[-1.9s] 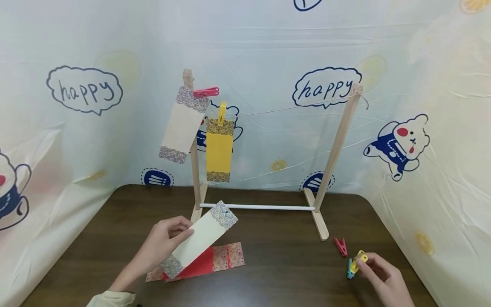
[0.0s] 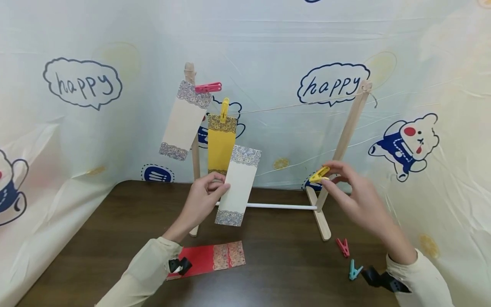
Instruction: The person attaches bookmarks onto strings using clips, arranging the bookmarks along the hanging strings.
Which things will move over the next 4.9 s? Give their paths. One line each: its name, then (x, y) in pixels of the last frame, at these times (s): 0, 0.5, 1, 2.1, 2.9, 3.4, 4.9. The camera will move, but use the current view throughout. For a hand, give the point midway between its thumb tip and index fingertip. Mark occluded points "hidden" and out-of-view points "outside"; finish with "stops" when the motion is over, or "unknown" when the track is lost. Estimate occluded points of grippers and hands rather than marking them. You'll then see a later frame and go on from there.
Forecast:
white bookmark with patterned ends: (238, 186) (246, 170) (254, 163) (257, 157) stops
yellow clip: (319, 175) (300, 138) (282, 109) (260, 112) (261, 119) stops
left hand: (221, 184) (228, 168) (236, 161) (239, 157) (237, 168) (226, 188) (192, 224)
right hand: (316, 174) (296, 136) (277, 104) (250, 105) (255, 116) (276, 135) (316, 207)

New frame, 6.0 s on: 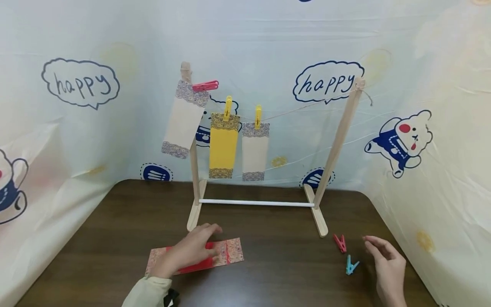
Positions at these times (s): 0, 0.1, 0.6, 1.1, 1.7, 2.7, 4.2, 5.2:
red bookmark with patterned ends: (195, 263) (196, 264) (196, 264) (199, 261) (202, 258) (199, 244) (213, 237) (237, 224)
blue clip: (351, 265) (351, 265) (351, 265) (351, 265) (349, 262) (349, 263) (349, 250) (354, 219)
left hand: (213, 245) (213, 250) (216, 252) (216, 249) (217, 244) (217, 232) (202, 201) (224, 211)
right hand: (359, 239) (360, 242) (351, 245) (346, 248) (342, 248) (344, 257) (347, 253) (355, 221)

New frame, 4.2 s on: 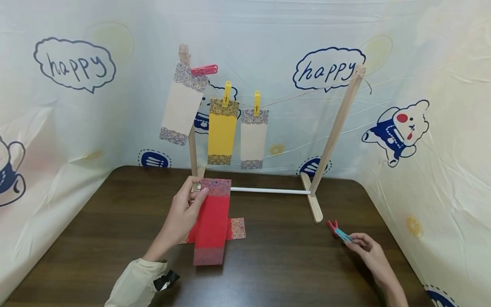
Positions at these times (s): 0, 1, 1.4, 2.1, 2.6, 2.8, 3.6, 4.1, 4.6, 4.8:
red bookmark with patterned ends: (213, 222) (236, 211) (246, 203) (264, 178) (280, 162) (286, 157) (292, 144) stops
blue clip: (343, 236) (350, 207) (352, 197) (345, 170) (340, 148) (336, 135) (308, 91) (296, 95) (294, 103) (293, 106)
left hand: (201, 188) (222, 199) (234, 189) (258, 158) (272, 142) (276, 137) (281, 123) stops
right hand: (340, 240) (350, 209) (352, 197) (344, 169) (338, 147) (332, 135) (302, 86) (291, 87) (285, 95) (283, 97)

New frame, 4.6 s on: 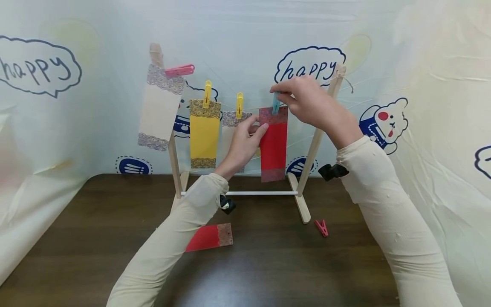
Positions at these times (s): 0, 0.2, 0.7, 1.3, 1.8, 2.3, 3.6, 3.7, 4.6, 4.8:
red bookmark with patterned ends: (201, 238) (201, 238) (201, 238) (201, 238) (201, 238) (201, 238) (201, 244) (202, 249) stops
left hand: (261, 123) (261, 126) (239, 157) (226, 175) (209, 188) (196, 208) (203, 243) stops
right hand: (267, 95) (264, 97) (276, 121) (289, 152) (299, 173) (308, 199) (316, 229) stops

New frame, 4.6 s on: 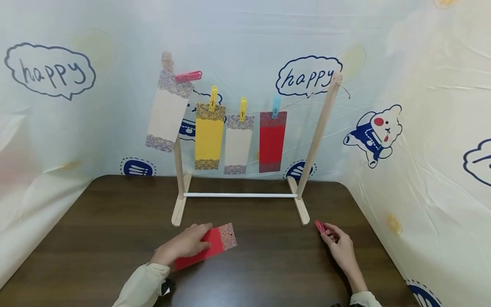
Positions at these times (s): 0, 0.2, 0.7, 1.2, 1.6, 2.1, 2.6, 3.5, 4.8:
red bookmark with patterned ends: (203, 248) (204, 248) (207, 249) (211, 233) (211, 230) (215, 232) (217, 232) (234, 208) (294, 160)
red clip: (321, 228) (321, 228) (328, 224) (338, 223) (337, 225) (324, 229) (331, 229) (352, 183) (346, 120)
left hand: (205, 239) (206, 240) (211, 239) (212, 223) (210, 219) (214, 222) (215, 223) (233, 203) (279, 153)
right hand: (316, 230) (316, 231) (323, 226) (331, 227) (325, 229) (315, 230) (320, 228) (341, 187) (339, 124)

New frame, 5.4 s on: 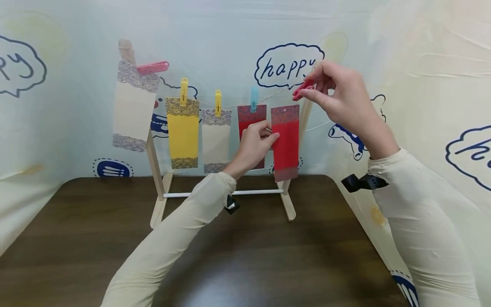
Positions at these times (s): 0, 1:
red bookmark with patterned ends: (285, 143) (298, 124)
red clip: (303, 90) (296, 75)
left hand: (271, 135) (283, 113)
right hand: (298, 87) (290, 66)

